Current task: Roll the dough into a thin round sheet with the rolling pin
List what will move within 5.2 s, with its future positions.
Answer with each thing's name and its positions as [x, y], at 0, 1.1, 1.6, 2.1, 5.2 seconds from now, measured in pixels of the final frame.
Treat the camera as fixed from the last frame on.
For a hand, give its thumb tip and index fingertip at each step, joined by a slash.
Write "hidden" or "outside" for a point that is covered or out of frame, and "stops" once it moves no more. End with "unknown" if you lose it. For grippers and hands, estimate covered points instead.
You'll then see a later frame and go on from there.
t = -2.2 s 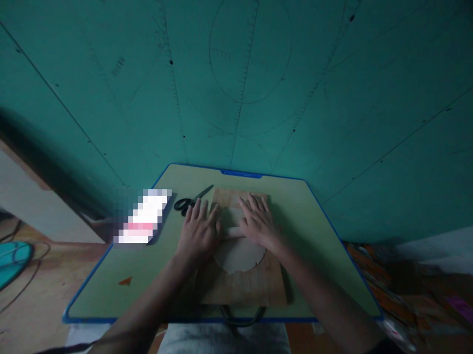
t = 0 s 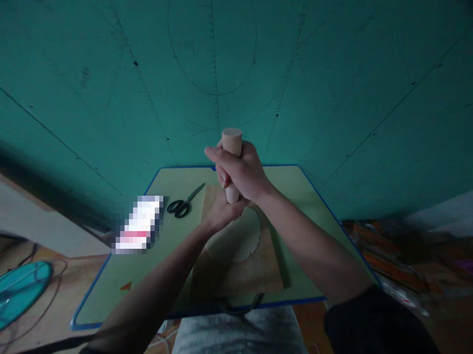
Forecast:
wooden rolling pin: [233, 182] [239, 184] [239, 184] [238, 190] [261, 210]
left hand: [252, 202]/[246, 203] [253, 200]/[244, 207] [250, 201]/[249, 204] [252, 203]/[252, 202] [233, 241]/[230, 219]
right hand: [198, 147]/[222, 167] [220, 148]/[235, 171] [220, 151]/[235, 172] [218, 156]/[236, 175] [290, 158]/[295, 185]

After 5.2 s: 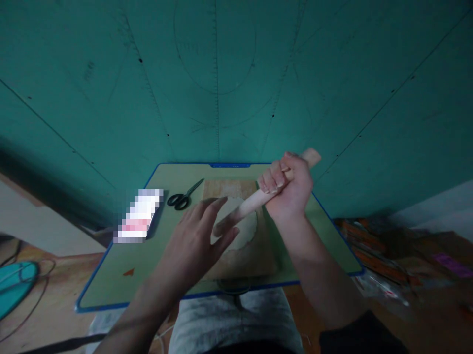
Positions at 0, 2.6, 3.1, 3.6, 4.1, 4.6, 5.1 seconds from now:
wooden rolling pin: [259, 199] [233, 194] [232, 188] [239, 176] [234, 189] [239, 184] [236, 183]
right hand: [285, 150]/[289, 175] [207, 164]/[226, 181] [208, 157]/[227, 176] [214, 146]/[230, 163] [215, 161]/[230, 176] [219, 159]/[234, 173] [215, 155]/[233, 173]

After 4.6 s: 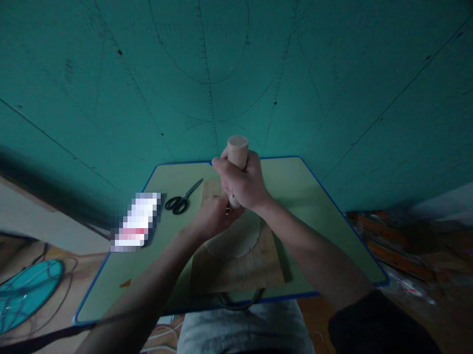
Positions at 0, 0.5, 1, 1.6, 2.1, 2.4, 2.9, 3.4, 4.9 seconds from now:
wooden rolling pin: [236, 185] [232, 184] [229, 184] [234, 183] [226, 185] [230, 192] [218, 237] [213, 230] [235, 215]
left hand: [240, 210]/[235, 214] [240, 207]/[237, 205] [239, 208]/[234, 211] [239, 212]/[229, 218] [236, 212]/[227, 215] [201, 215]/[199, 208] [194, 246]/[182, 250] [182, 245]/[172, 254] [218, 203]/[211, 186]
right hand: [206, 160]/[226, 174] [201, 156]/[225, 175] [200, 154]/[220, 172] [205, 154]/[228, 172] [194, 150]/[218, 167] [251, 165]/[260, 168] [258, 219]/[267, 229] [240, 198]/[249, 206] [258, 199]/[256, 197]

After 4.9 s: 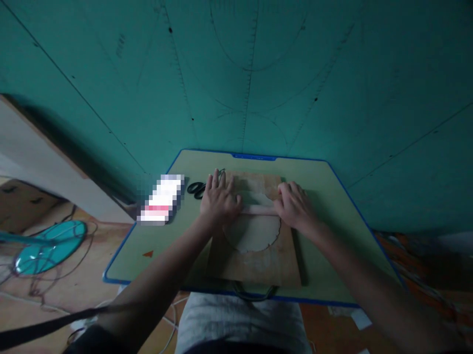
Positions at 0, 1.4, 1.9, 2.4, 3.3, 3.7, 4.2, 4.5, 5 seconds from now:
wooden rolling pin: [253, 209] [256, 235] [253, 247] [244, 236] [271, 248] [254, 236] [269, 241] [277, 246] [259, 230]
left hand: [238, 194]/[232, 177] [241, 249]/[234, 220] [267, 209]/[265, 197] [269, 198]/[272, 193] [309, 195]/[298, 194] [278, 192]/[275, 194] [298, 187]/[291, 187] [309, 192]/[301, 194] [279, 187]/[278, 186]
right hand: [279, 197]/[276, 195] [280, 244]/[276, 216] [259, 300]/[241, 283] [194, 308]/[205, 293] [253, 311]/[257, 323] [199, 308]/[215, 292] [223, 305]/[233, 309] [242, 302]/[246, 305] [216, 280]/[223, 277]

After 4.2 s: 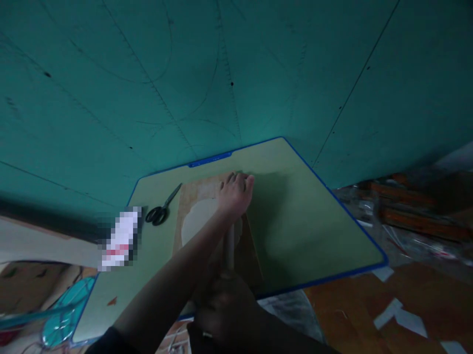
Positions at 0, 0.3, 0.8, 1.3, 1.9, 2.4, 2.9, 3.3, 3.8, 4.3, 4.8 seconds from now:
wooden rolling pin: [229, 244] [237, 246] [220, 236] [231, 239] [244, 238] [218, 241] [206, 248] [212, 237] [201, 233] [203, 238] [221, 222]
left hand: [248, 177]/[247, 179] [261, 178]/[258, 181] [232, 184]/[236, 182] [250, 179]/[246, 177] [275, 176]/[271, 178] [225, 187]/[229, 184] [186, 260]/[190, 238] [197, 278]/[210, 255] [198, 288]/[210, 260] [200, 285]/[209, 264] [224, 272]/[233, 249]
right hand: [187, 331]/[203, 328] [204, 320]/[212, 321] [173, 308]/[188, 299] [191, 321]/[199, 314] [233, 295]/[240, 313] [192, 313]/[200, 315] [230, 246]/[223, 225] [211, 198]/[208, 191] [185, 200]/[184, 194] [189, 199]/[187, 192] [219, 195]/[209, 187]

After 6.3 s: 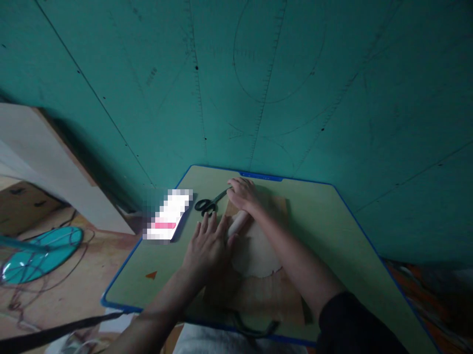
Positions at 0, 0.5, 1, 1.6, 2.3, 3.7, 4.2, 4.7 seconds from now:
wooden rolling pin: [236, 225] [258, 236] [239, 224] [253, 232] [242, 217] [249, 239] [248, 244] [240, 230]
left hand: [232, 236]/[226, 219] [264, 262]/[262, 232] [236, 238]/[235, 220] [252, 249]/[242, 226] [230, 194]/[224, 195] [236, 213]/[231, 199] [230, 228]/[230, 212] [216, 217]/[210, 226]
right hand: [230, 189]/[226, 185] [256, 206]/[248, 201] [233, 188]/[229, 187] [261, 206]/[254, 199] [259, 189]/[254, 186] [265, 238]/[260, 221] [263, 253]/[259, 230] [261, 216]/[255, 210]

